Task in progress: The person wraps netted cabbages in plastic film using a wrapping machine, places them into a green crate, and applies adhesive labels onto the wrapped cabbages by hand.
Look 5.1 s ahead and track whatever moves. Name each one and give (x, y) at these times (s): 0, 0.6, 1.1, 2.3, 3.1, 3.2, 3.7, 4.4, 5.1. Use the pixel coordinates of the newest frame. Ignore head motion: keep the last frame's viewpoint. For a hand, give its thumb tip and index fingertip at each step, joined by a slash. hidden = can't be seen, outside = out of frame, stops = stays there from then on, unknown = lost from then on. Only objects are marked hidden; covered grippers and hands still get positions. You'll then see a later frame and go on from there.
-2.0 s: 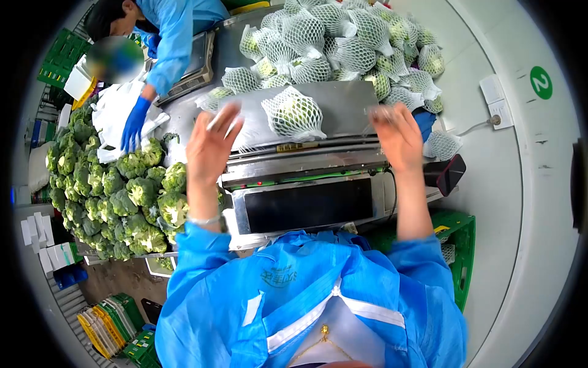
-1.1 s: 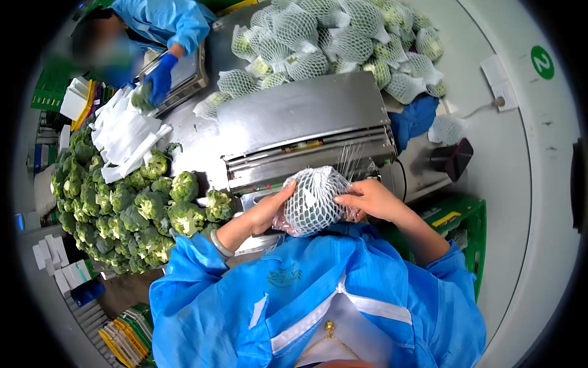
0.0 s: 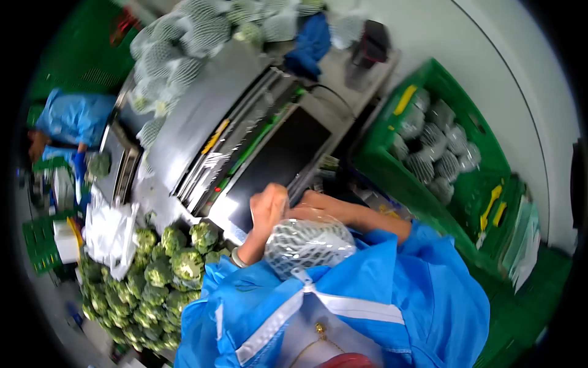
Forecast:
netted cabbage: (310, 245) (433, 203) (496, 175) hidden hidden hidden hidden hidden hidden
netted cabbage: hidden hidden hidden hidden (173, 82) (186, 100) (188, 123) (188, 123) (202, 146)
clear plastic film: (230, 145) (230, 145) (230, 145) (230, 145) (230, 145) (230, 145) (228, 148) (187, 132) (237, 112)
left hand: (293, 188)/(290, 198) (431, 194)/(420, 185) (482, 167)/(491, 162) (174, 148)/(156, 147) (174, 99)/(170, 82) (192, 120)/(192, 105) (180, 192)/(176, 196) (130, 159)/(135, 159) (188, 157)/(195, 149)
right hand: (295, 224)/(287, 225) (467, 221)/(458, 181) (490, 186)/(506, 175) (334, 156)/(326, 152) (208, 87)/(207, 75) (194, 93)/(195, 81) (247, 88)/(247, 74) (186, 75)/(188, 77) (216, 136)/(228, 131)

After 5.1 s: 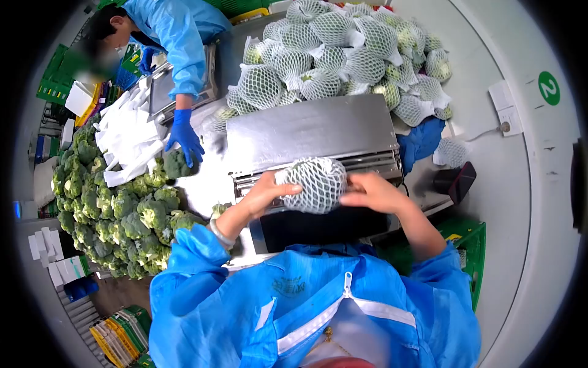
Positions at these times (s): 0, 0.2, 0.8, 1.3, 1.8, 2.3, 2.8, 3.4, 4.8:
netted cabbage: (314, 184) (324, 223) (324, 235) (317, 304) (371, 327) (445, 337) (435, 310) hidden hidden
clear plastic film: (354, 175) (357, 190) (315, 181) stops
left hand: (299, 186)/(300, 172) (301, 211)/(312, 219) (292, 224)/(288, 229) (329, 262)/(329, 248) (376, 301)/(377, 292) (445, 333)/(451, 321) (425, 317)/(439, 311) (277, 120)/(250, 101) (255, 175)/(253, 171)
right hand: (341, 196)/(343, 191) (351, 227)/(354, 236) (357, 219)/(363, 227) (331, 288)/(324, 285) (394, 348)/(393, 326) (442, 344)/(453, 337) (424, 316)/(442, 309) (417, 270)/(421, 261) (364, 162)/(369, 141)

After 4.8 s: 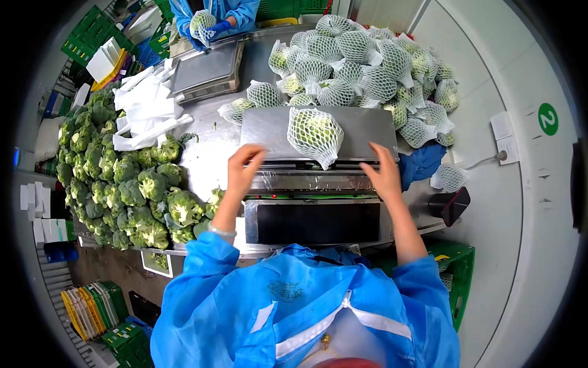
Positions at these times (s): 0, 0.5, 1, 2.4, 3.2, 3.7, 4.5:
netted cabbage: (315, 134) (315, 134) (313, 133) (319, 236) (374, 347) (423, 362) (418, 356)
clear plastic film: (312, 178) (321, 182) (311, 159) (333, 187) stops
left hand: (264, 158)/(264, 154) (262, 172)/(259, 182) (296, 126)/(291, 118) (302, 218)/(296, 218) (394, 309)/(387, 314) (427, 350)/(424, 347) (405, 340)/(416, 343)
right hand: (366, 165)/(373, 147) (384, 179)/(383, 187) (337, 127)/(340, 127) (343, 228)/(347, 230) (397, 355)/(398, 336) (406, 367)/outside (408, 363)/(419, 356)

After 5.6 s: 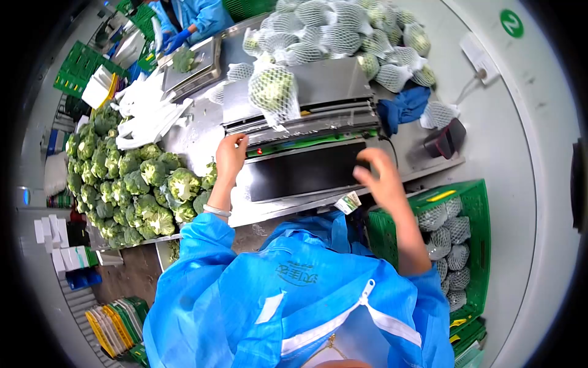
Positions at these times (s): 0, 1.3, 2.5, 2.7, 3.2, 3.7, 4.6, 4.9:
netted cabbage: (273, 89) (275, 84) (301, 177) (300, 182) (296, 222) (399, 296) (420, 314) (419, 308)
clear plastic film: (308, 127) (283, 111) (302, 128) stops
left hand: (252, 139)/(248, 139) (257, 83)/(254, 81) (257, 171)/(260, 181) (270, 172)/(269, 173) (329, 188)/(323, 191) (427, 260)/(423, 273) (413, 299)/(427, 298) (411, 298)/(424, 295)
right hand: (360, 171)/(366, 158) (293, 74)/(301, 75) (344, 162)/(348, 174) (329, 161)/(335, 167) (312, 198)/(302, 205) (394, 311)/(409, 274) (417, 318)/(433, 310) (407, 322)/(433, 308)

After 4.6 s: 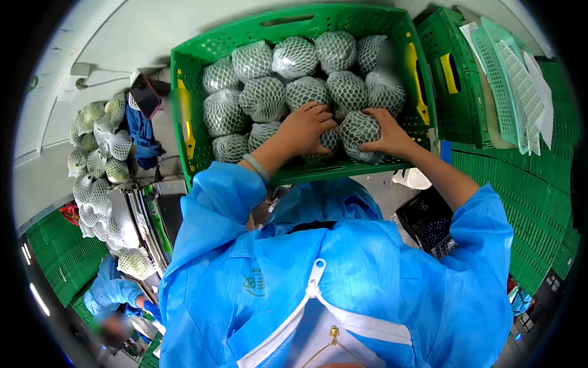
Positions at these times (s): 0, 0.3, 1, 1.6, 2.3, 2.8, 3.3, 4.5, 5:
netted cabbage: (136, 264) (136, 264) (136, 264) (136, 264) (135, 262) (175, 266) (193, 248) (223, 264) (422, 131)
clear plastic film: (154, 250) (154, 250) (154, 250) (134, 292) (146, 263) (151, 255) (163, 247) hidden hidden
left hand: (327, 151)/(335, 124) (328, 151)/(334, 123) (163, 289)/(164, 288) (148, 320)/(153, 318) (134, 274)/(133, 265) (172, 284)/(181, 276) (187, 268)/(191, 272) (180, 221)/(198, 209) (376, 126)/(383, 113)
right hand: (363, 147)/(367, 108) (369, 159)/(360, 110) (161, 233)/(152, 223) (105, 253)/(109, 254) (127, 263)/(130, 248) (164, 266)/(170, 260) (169, 226)/(174, 220) (246, 290)/(219, 248) (425, 175)/(446, 109)

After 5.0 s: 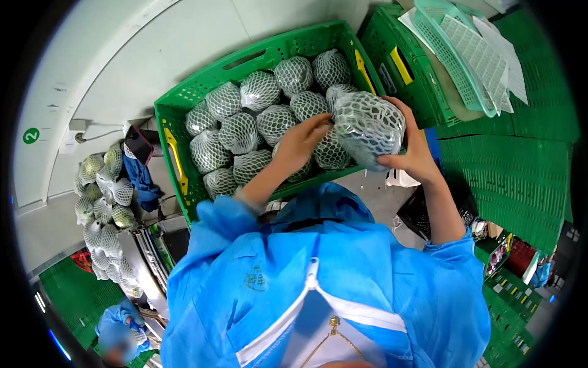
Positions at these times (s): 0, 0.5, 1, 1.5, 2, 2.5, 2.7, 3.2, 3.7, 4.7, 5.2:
netted cabbage: (331, 152) (329, 157) (325, 151) (321, 145) (321, 145) (321, 145) (321, 145) (321, 145) (321, 145) hidden hidden
netted cabbage: (368, 127) (361, 133) (352, 132) stops
strip of adhesive labels: (212, 237) (212, 237) (212, 237) (215, 238) (178, 252) (177, 237) (173, 238) (214, 254) (222, 266) (185, 239) (181, 237)
green and white label: hidden hidden hidden hidden (183, 239) (186, 124) (185, 126) stops
green and white label: hidden hidden hidden hidden hidden (182, 224) (177, 225) (204, 238) (232, 250) (178, 187) (179, 167)
left hand: (327, 134)/(334, 121) (340, 161)/(337, 139) (304, 177)/(303, 165) (225, 241)/(226, 235) (198, 249)/(193, 240) (183, 242)/(190, 237) (177, 241)/(185, 237) (224, 251)/(236, 248) (222, 260)/(234, 253) (185, 240)/(188, 257) (181, 233)/(175, 226)
right hand: (372, 163)/(382, 100) (358, 156)/(371, 125) (340, 154)/(349, 135) (232, 210)/(243, 204) (191, 244)/(189, 232) (189, 118)/(186, 107) (189, 123)/(183, 118) (241, 244)/(241, 241) (260, 230)/(263, 230) (177, 173)/(179, 168) (192, 192)/(187, 184)

